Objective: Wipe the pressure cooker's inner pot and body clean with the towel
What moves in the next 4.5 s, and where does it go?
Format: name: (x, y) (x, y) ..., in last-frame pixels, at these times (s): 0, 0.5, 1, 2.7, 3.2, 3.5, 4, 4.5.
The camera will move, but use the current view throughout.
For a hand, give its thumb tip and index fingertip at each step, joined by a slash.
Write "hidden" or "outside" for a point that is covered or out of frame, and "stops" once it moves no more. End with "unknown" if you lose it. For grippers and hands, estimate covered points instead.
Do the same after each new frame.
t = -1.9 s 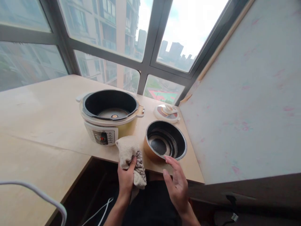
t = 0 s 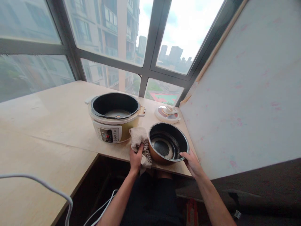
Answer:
left hand: (142, 143)/(139, 141) (142, 144)/(140, 141) (142, 145)/(139, 143) (143, 149)/(139, 145) (142, 151)/(138, 147) stops
right hand: (179, 152)/(179, 144) (180, 152)/(178, 144) (180, 149)/(179, 146) (180, 148)/(178, 147) (181, 147)/(178, 143) (182, 148)/(178, 144) stops

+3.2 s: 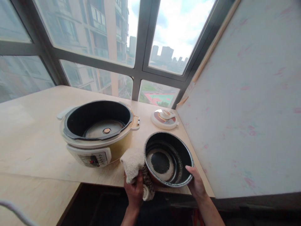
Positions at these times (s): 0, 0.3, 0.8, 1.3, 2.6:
right hand: (187, 164)/(182, 157) (187, 164)/(182, 157) (189, 164)/(184, 163) (190, 164)/(183, 159) (186, 167)/(184, 154)

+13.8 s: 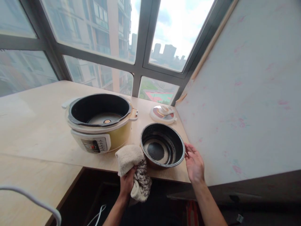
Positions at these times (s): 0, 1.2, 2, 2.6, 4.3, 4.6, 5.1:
white patterned towel: (135, 169) (210, 181) (185, 147) (186, 150) (194, 157) stops
black-lined inner pot: (162, 146) (163, 145) (163, 145) (163, 145) (168, 149) (162, 144) (161, 138)
left hand: (136, 165)/(133, 164) (214, 207)/(209, 171) (156, 163)/(159, 169) (144, 152)/(147, 157) (152, 153)/(144, 136) (149, 148)/(142, 134) (150, 141)/(143, 130)
right hand: (189, 151)/(189, 146) (217, 189)/(208, 179) (188, 140)/(192, 137) (187, 145)/(192, 141) unknown

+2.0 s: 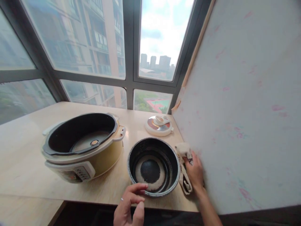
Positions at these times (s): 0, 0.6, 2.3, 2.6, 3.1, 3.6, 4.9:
white patterned towel: (184, 163) (185, 165) (195, 175) (195, 175) (195, 175) (195, 175) (198, 166)
black-lined inner pot: (153, 166) (153, 166) (158, 172) (153, 165) (152, 156) (155, 152) (149, 154)
left hand: (139, 197)/(143, 205) (129, 180)/(133, 185) (140, 179)/(132, 158) (136, 172)/(130, 154) (139, 162)/(133, 149) (142, 158)/(136, 146) (113, 187)/(128, 171)

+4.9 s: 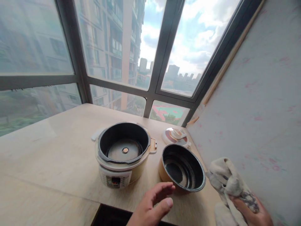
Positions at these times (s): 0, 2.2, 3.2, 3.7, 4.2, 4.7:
white patterned towel: (230, 190) (161, 133) (123, 156) (139, 166) (141, 147) (129, 155)
left hand: (170, 200)/(173, 186) (101, 135)/(103, 140) unknown
right hand: (232, 192)/(235, 189) (160, 128)/(163, 120) (111, 154)/(112, 143) (140, 174)/(131, 171) (139, 145)/(139, 148) (120, 158)/(117, 152)

